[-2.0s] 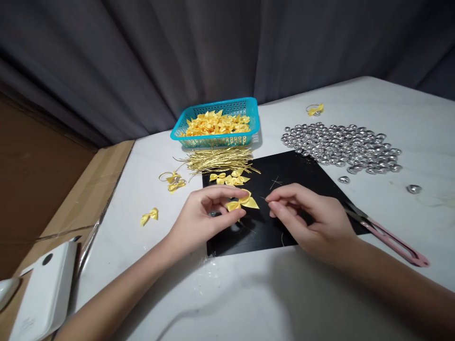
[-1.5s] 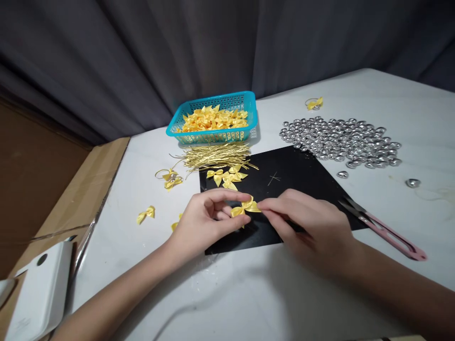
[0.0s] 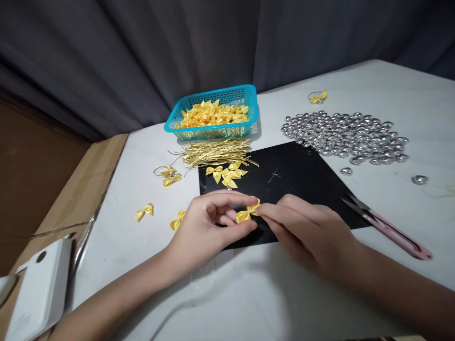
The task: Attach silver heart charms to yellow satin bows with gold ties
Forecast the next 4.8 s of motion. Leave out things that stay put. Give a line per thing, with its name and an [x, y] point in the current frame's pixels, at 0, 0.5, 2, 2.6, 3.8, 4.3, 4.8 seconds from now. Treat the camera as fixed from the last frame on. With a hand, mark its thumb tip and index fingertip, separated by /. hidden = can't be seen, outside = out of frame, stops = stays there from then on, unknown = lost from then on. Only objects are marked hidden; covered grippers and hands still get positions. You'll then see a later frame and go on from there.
yellow satin bow: [249, 212] [249, 212] [248, 213] [249, 212] [277, 223] [272, 210] [270, 217]
left hand: [258, 224]/[259, 205] [257, 226]/[258, 206] [252, 221]/[259, 202] [248, 215]/[259, 201] [251, 227]/[269, 234] [252, 220]/[267, 224] unknown
right hand: [276, 213]/[256, 213] [275, 212]/[255, 213] [268, 220]/[256, 215] [263, 219]/[255, 227] [273, 233]/[260, 236] [266, 225]/[266, 237] [265, 228]/[253, 241]

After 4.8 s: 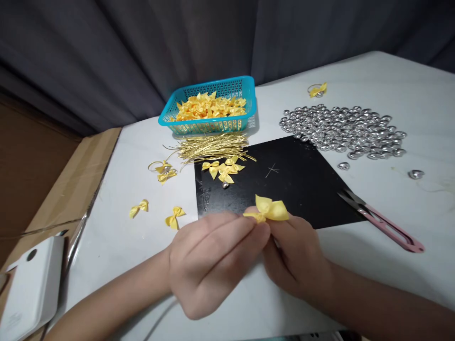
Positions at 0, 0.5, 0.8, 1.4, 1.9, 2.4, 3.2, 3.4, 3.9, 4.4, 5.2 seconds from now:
yellow satin bow: [266, 212] [271, 212] [269, 205] [258, 211] [256, 207] [258, 215] [259, 208] [261, 212] [254, 202] [251, 202] [260, 207]
sewing needle: hidden hidden hidden [259, 221] hidden hidden hidden hidden [252, 184] [245, 186] [267, 184]
thin gold thread: hidden hidden hidden [259, 230] [249, 224] [252, 229] [258, 228] [261, 230] [258, 225] [246, 223] [258, 217]
right hand: [261, 223]/[249, 237] [269, 227]/[260, 245] [260, 217]/[268, 243] [252, 198]/[250, 202] [255, 189]/[260, 199] [259, 188]/[266, 198] [259, 185]/[262, 194] [260, 186]/[264, 193] [259, 184]/[255, 189] [251, 206]/[247, 207] [258, 193]/[258, 196]

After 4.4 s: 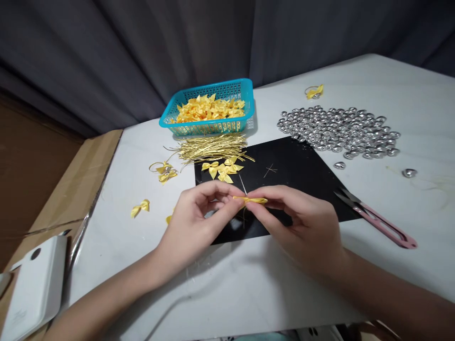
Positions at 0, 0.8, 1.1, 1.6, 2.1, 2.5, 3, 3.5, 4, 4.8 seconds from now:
yellow satin bow: [249, 200] [257, 205] [259, 207] [244, 211] [244, 214] [237, 207] [243, 208] [243, 206] stops
sewing needle: [243, 185] [264, 182] [263, 184] [310, 155] [297, 163] [288, 172] [277, 183] [265, 189] [259, 195] [279, 185]
thin gold thread: [244, 220] [256, 214] [266, 217] [277, 184] [296, 184] [302, 213] [281, 205] [274, 208] [254, 199] [258, 192]
left hand: [246, 199]/[246, 201] [249, 205]/[254, 207] [245, 207]/[252, 210] [240, 207]/[239, 214] [241, 211]/[239, 216] [237, 205]/[237, 199] [238, 210]/[241, 205] [266, 212]/[271, 201] [262, 210]/[272, 225] [231, 183]/[230, 194]
right hand: [249, 204]/[245, 205] [255, 191]/[256, 194] [256, 189]/[259, 194] [307, 146]/[311, 149] [304, 146]/[307, 147] [283, 163]/[283, 166] [275, 171]/[275, 175] [264, 182]/[264, 184] [258, 187]/[259, 189] [272, 177]/[274, 182]

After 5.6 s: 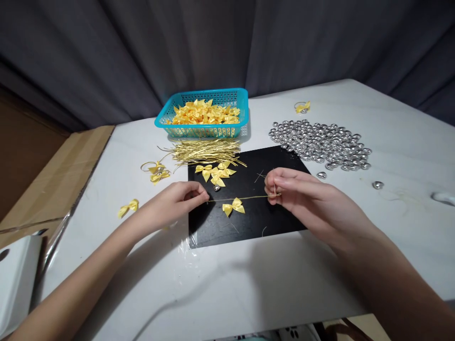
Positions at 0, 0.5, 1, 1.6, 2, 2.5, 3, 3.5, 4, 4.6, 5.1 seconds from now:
sewing needle: [274, 189] [275, 188] [274, 190] [265, 195] [238, 227] [261, 207] [249, 226] [251, 227] [253, 229] [274, 179] [257, 195]
thin gold thread: [243, 198] [241, 199] [238, 214] [239, 215] [221, 210] [226, 194] [220, 197] [226, 213] [223, 217] [226, 215] [227, 213]
left hand: [212, 195]/[206, 204] [210, 197]/[205, 206] [209, 198]/[205, 206] [217, 197]/[209, 207] [221, 196]/[210, 208] [198, 182]/[191, 195] [196, 165]/[193, 178] [214, 185]/[214, 175] [221, 198]/[223, 178] [233, 222]/[236, 188] [233, 221]/[234, 186]
right hand: [269, 181]/[273, 188] [270, 181]/[273, 186] [269, 181]/[275, 189] [258, 189]/[263, 195] [231, 214]/[235, 223] [251, 199]/[257, 206] [236, 222]/[245, 225] [237, 233]/[242, 240] [240, 219]/[246, 226] [272, 171]/[275, 176] [249, 193]/[253, 200]

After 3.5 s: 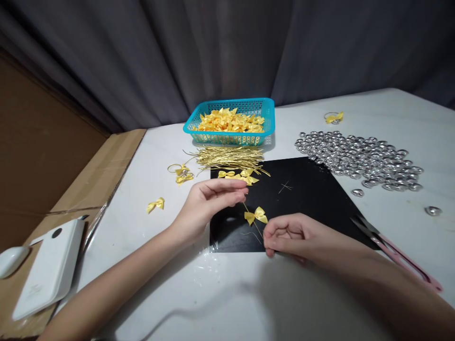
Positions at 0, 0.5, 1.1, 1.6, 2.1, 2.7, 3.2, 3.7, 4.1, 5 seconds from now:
sewing needle: [279, 240] [280, 242] [306, 193] [288, 208] [274, 241] [276, 238] [279, 236] [274, 239] [283, 233] [309, 215]
thin gold thread: [254, 223] [249, 225] [257, 224] [258, 223] [250, 210] [253, 230] [267, 229] [259, 241] [267, 237] [274, 221]
left hand: [245, 193]/[245, 184] [249, 207]/[254, 187] [264, 232]/[268, 198] [264, 231]/[265, 196] [240, 195]/[232, 184] [240, 212]/[246, 204] [262, 234]/[269, 233] [266, 228]/[271, 222] [272, 236]/[273, 232] [275, 227]/[274, 233]
right hand: [262, 245]/[267, 252] [267, 230]/[272, 239] [304, 184]/[307, 190] [280, 205]/[281, 212] [265, 230]/[270, 240] [268, 232]/[271, 234] [271, 230]/[274, 234] [266, 232]/[271, 236] [266, 232]/[272, 239] [279, 217]/[290, 218]

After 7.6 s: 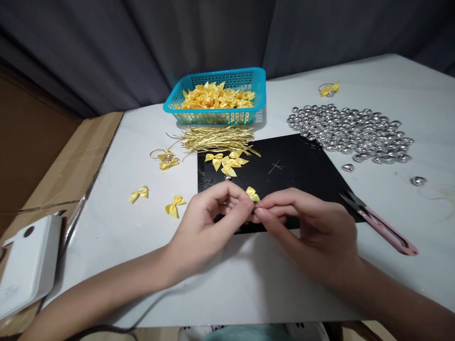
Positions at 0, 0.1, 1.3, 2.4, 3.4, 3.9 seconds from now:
left hand: [255, 200]/[253, 213] [255, 199]/[253, 213] [260, 210]/[257, 224] [250, 199]/[249, 208] [253, 209]/[248, 218] [252, 212]/[249, 219]
right hand: [258, 212]/[258, 216] [258, 212]/[257, 215] [259, 205]/[260, 213] [255, 204]/[257, 212] [249, 211]/[255, 218] [250, 212]/[258, 219]

